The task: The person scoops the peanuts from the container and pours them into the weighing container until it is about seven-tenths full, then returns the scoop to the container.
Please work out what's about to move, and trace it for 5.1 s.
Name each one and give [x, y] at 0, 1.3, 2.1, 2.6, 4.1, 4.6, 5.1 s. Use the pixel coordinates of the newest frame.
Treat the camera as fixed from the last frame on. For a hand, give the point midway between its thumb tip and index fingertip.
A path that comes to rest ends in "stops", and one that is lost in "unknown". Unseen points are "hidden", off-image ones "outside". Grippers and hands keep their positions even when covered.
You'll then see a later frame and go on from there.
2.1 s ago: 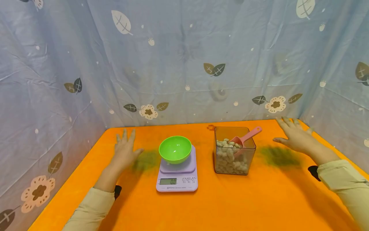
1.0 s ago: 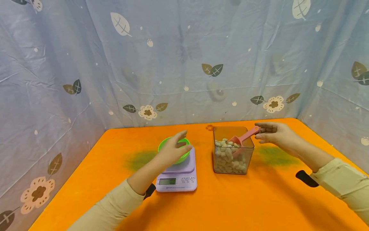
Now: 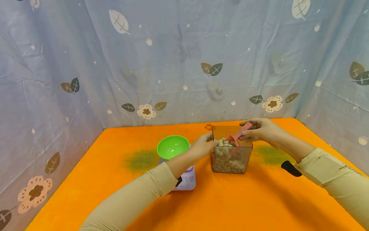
pink plastic scoop: [237, 136] [235, 135] [237, 133] [242, 128] [206, 126] [195, 133] [207, 123]
left hand: [218, 137] [218, 137] [208, 138] [184, 137] [158, 148] stops
right hand: [243, 129] [246, 127] [249, 126] [259, 123] [221, 120] [204, 126] [217, 115]

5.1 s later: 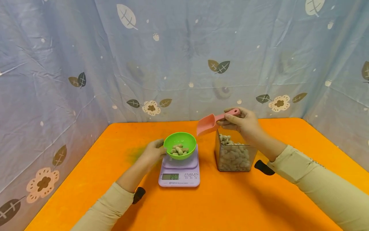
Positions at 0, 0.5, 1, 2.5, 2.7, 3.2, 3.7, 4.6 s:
pink plastic scoop: [213, 121] [242, 117] [259, 119] [243, 133] [242, 134] [237, 135] [235, 136] [240, 133]
left hand: [165, 145] [159, 135] [168, 132] [222, 134] stops
right hand: [225, 113] [259, 109] [277, 111] [243, 125] [242, 126] [238, 129] [238, 128] [251, 124]

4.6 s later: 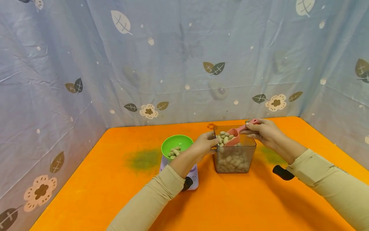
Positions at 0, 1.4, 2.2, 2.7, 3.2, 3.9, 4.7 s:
pink plastic scoop: [236, 133] [248, 124] [229, 119] [215, 121] [205, 128] [204, 124] [242, 117]
left hand: [219, 135] [218, 136] [187, 133] [166, 134] [163, 145] [163, 147] [159, 136]
right hand: [247, 124] [267, 118] [248, 113] [233, 114] [218, 120] [214, 117] [258, 108]

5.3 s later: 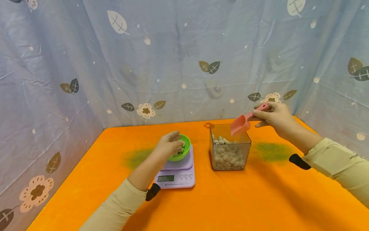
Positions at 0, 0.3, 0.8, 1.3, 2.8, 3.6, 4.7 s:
pink plastic scoop: [246, 120] [241, 125] [235, 131] [230, 133] [228, 131] [240, 124] [230, 118]
left hand: [181, 137] [198, 137] [214, 134] [216, 133] [216, 133] [215, 133] [193, 131]
right hand: [254, 112] [244, 116] [231, 129] [227, 125] [237, 121] [256, 116] [248, 110]

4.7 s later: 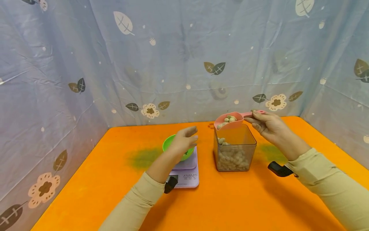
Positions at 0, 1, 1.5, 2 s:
pink plastic scoop: [236, 119] [208, 123] [198, 129] [207, 120]
left hand: [198, 132] [164, 139] [165, 146] [165, 147]
right hand: [254, 111] [223, 115] [206, 120] [219, 110]

